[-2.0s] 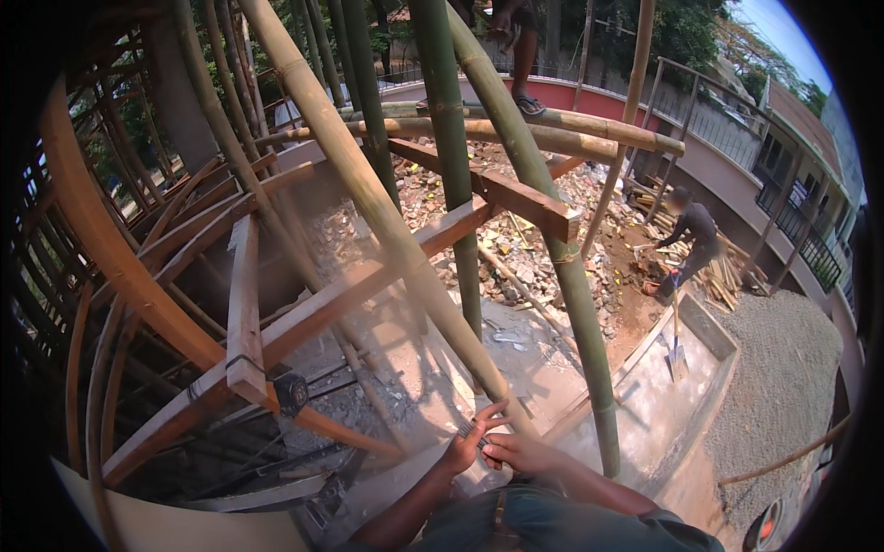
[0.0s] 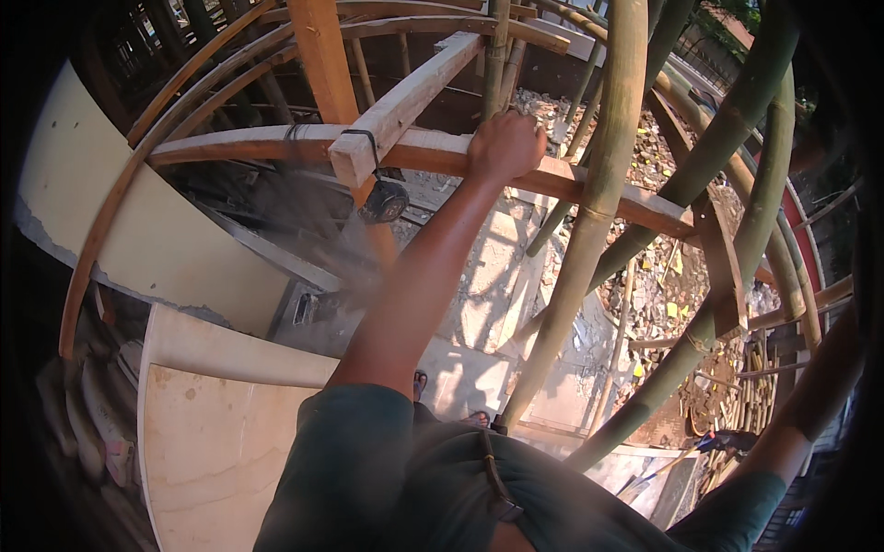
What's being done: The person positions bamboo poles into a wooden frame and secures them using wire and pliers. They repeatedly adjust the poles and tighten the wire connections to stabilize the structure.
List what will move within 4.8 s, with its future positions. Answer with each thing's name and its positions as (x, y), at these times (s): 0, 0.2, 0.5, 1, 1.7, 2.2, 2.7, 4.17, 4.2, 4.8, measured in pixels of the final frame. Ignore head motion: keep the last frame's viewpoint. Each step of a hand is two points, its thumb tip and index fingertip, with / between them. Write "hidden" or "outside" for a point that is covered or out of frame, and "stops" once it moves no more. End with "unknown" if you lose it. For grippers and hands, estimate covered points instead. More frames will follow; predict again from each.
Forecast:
bundle of dark tie wires: (293, 137) (293, 137) (293, 137) (293, 137) (317, 141) (307, 144) (301, 146) (291, 148) (287, 149) (281, 158)
single length of dark tie wire: hidden hidden hidden hidden hidden hidden hidden (346, 218) (337, 220) (340, 236)
left hand: (543, 131)/(529, 130) (547, 130)/(535, 128) (401, 272)/(396, 238) (317, 158)/(329, 169) (332, 155)/(339, 162) (328, 149)/(335, 152) (333, 154)/(339, 157) (313, 162)/(319, 179) (312, 163)/(319, 185) (313, 143)/(323, 140)

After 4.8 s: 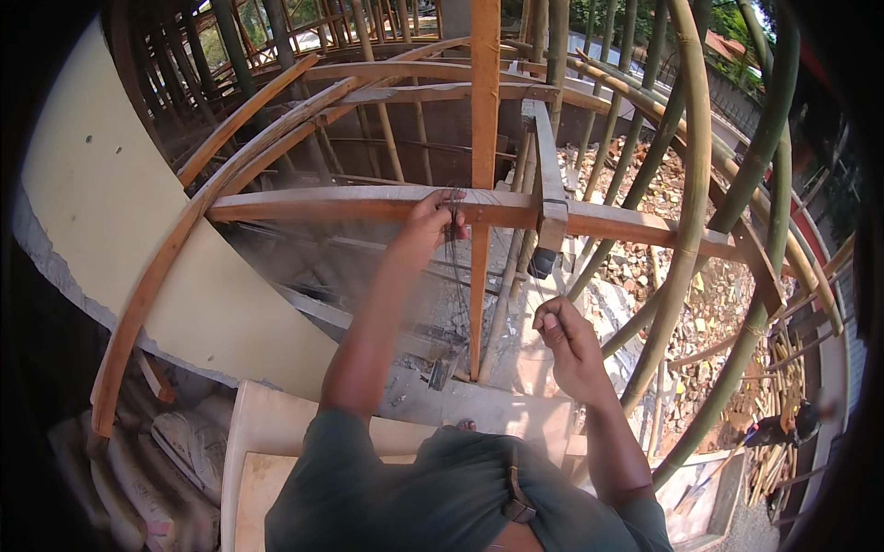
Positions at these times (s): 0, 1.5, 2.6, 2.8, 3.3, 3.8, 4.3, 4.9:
bundle of dark tie wires: (453, 221) (287, 293) (242, 355) (147, 145) (404, 186) hidden hidden hidden
single length of dark tie wire: (541, 293) (625, 369) hidden hidden hidden hidden hidden hidden
left hand: (454, 208)/(464, 205) (252, 300)/(265, 337) (203, 370)/(263, 409) (122, 143)/(161, 191) (422, 165)/(414, 170) unknown
right hand: (547, 316)/(538, 323) (657, 407)/(651, 407) outside/(667, 549) (650, 548)/(641, 550) (618, 551)/(611, 551) outside outside outside

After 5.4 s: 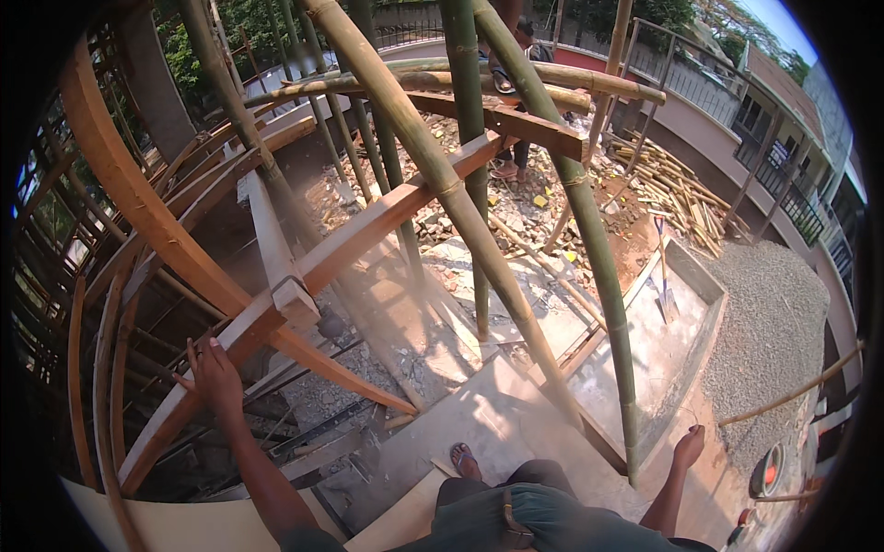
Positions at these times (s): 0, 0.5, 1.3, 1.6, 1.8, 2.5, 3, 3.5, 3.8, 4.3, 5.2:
single length of dark tie wire: hidden (636, 444) (663, 428) (653, 419) (646, 413) (648, 421) (672, 432) (637, 427) (681, 441) (639, 428) (720, 404)
left hand: (213, 342)/(205, 335) (638, 451)/(637, 435) (644, 393)/(629, 399) (630, 383)/(618, 388) (630, 375)/(614, 378) (617, 389)/(604, 397) (607, 412)/(591, 416) (614, 389)/(599, 393) (606, 419)/(591, 420) (611, 386)/(595, 391) (707, 362)/(699, 377)
right hand: (695, 427)/(692, 431) (645, 451)/(642, 446) (678, 459)/(668, 466) (667, 457)/(661, 465) (690, 449)/(678, 455) (686, 454)/(677, 453) (677, 447)/(672, 446) (645, 474)/(642, 478) (691, 454)/(685, 456) (655, 476)/(651, 474) (714, 444)/(708, 439)

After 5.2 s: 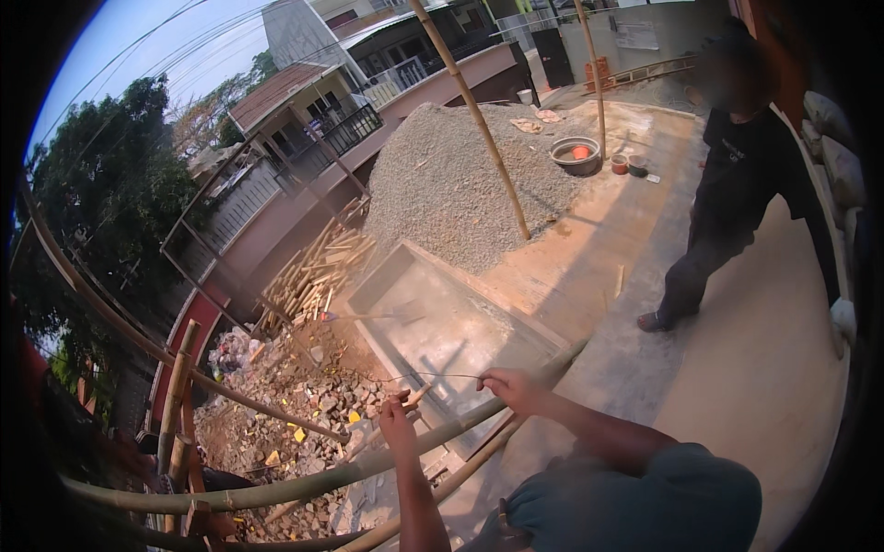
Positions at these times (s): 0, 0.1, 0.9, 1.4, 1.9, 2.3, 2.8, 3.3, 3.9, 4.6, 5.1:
single length of dark tie wire: (442, 375) (450, 339) (459, 435) (481, 426) (478, 445) (474, 453) (476, 478) (508, 412) (518, 384) (563, 302) (523, 301)
left hand: (391, 401)/(409, 405) (428, 413)/(432, 420) (436, 428)/(439, 437) (452, 464)/(456, 474) (438, 470)/(444, 480) (434, 466)/(436, 477) (439, 480)/(443, 495) (477, 463)/(472, 477) (475, 444)/(471, 456) (458, 410)/(457, 422) (505, 360)/(506, 374)
right hand: (489, 381)/(483, 386) (515, 356)/(509, 357) (517, 405)/(519, 403) (502, 416)/(502, 425) (512, 440)/(515, 442) (525, 441)/(526, 441) (514, 446)/(520, 455) (522, 383)/(527, 390) (559, 322)/(563, 332) (642, 193)/(646, 202) (571, 215)/(571, 207)

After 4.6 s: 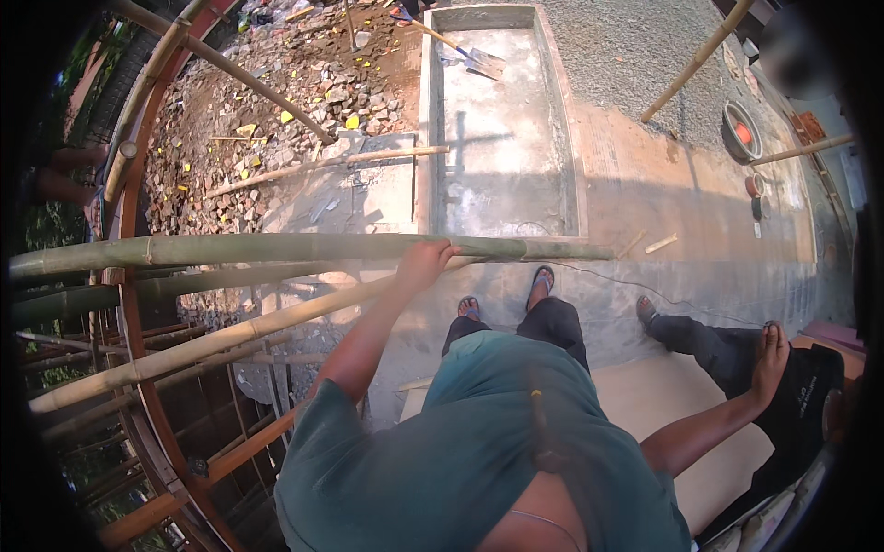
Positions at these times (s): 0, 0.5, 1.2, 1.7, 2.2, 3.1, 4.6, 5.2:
single length of dark tie wire: (649, 291) (623, 231) (584, 162) (347, 36) (233, 88) (102, 208) (116, 231) (132, 220)
left hand: (460, 249)/(447, 254) (548, 251)/(534, 258) (557, 154)/(547, 148) (122, 204)/(121, 201) (131, 217)/(127, 225) (139, 250)/(133, 258) (165, 225)/(165, 229) (152, 214)/(161, 216)
right hand: (774, 325)/(766, 329) (727, 220)/(732, 212) (618, 169)/(615, 174) (378, 29)/(374, 31) outside (101, 180)/(98, 192) (156, 184)/(160, 191) (160, 210)/(157, 218)

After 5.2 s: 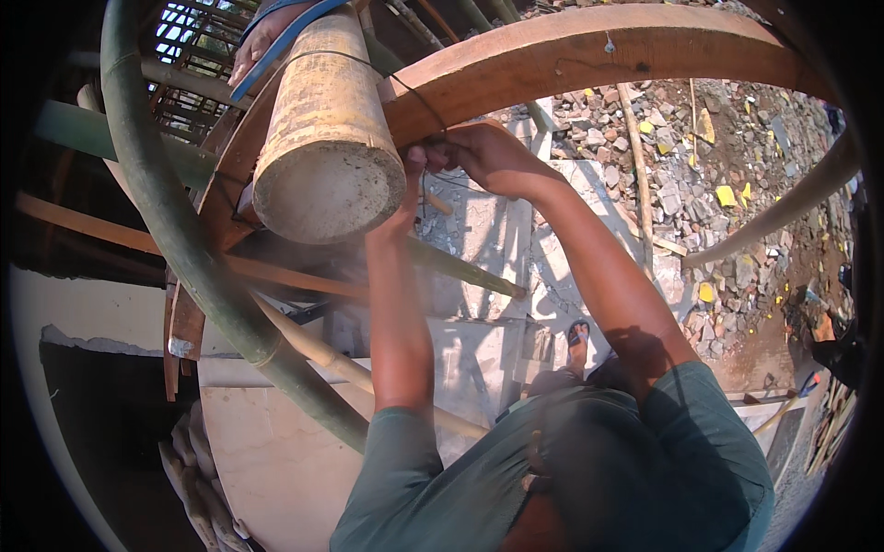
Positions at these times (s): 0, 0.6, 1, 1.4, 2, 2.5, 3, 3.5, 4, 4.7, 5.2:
single length of dark tie wire: (394, 80) (401, 102) (386, 97) (378, 98) (363, 108) (363, 110) (376, 99) (371, 112) (363, 126) (387, 158) (425, 182)
left hand: (416, 146)/(433, 159) (421, 147)/(436, 152) (406, 143)/(414, 143) (400, 134)/(399, 127) (381, 139)/(377, 124) (372, 176)/(390, 206) (396, 182)/(420, 213) (394, 170)/(403, 196) (403, 208)/(430, 239) (428, 172)/(449, 156) (411, 145)/(433, 127)
right hand: (444, 151)/(428, 147) (461, 168)/(461, 167) (426, 153)/(436, 179) (413, 146)/(424, 188) (426, 165)/(436, 197) (418, 126)/(407, 123) (419, 127)/(413, 141) (439, 139)/(437, 173) (381, 142)/(390, 152) (426, 215)/(396, 219) (419, 167)/(411, 178)

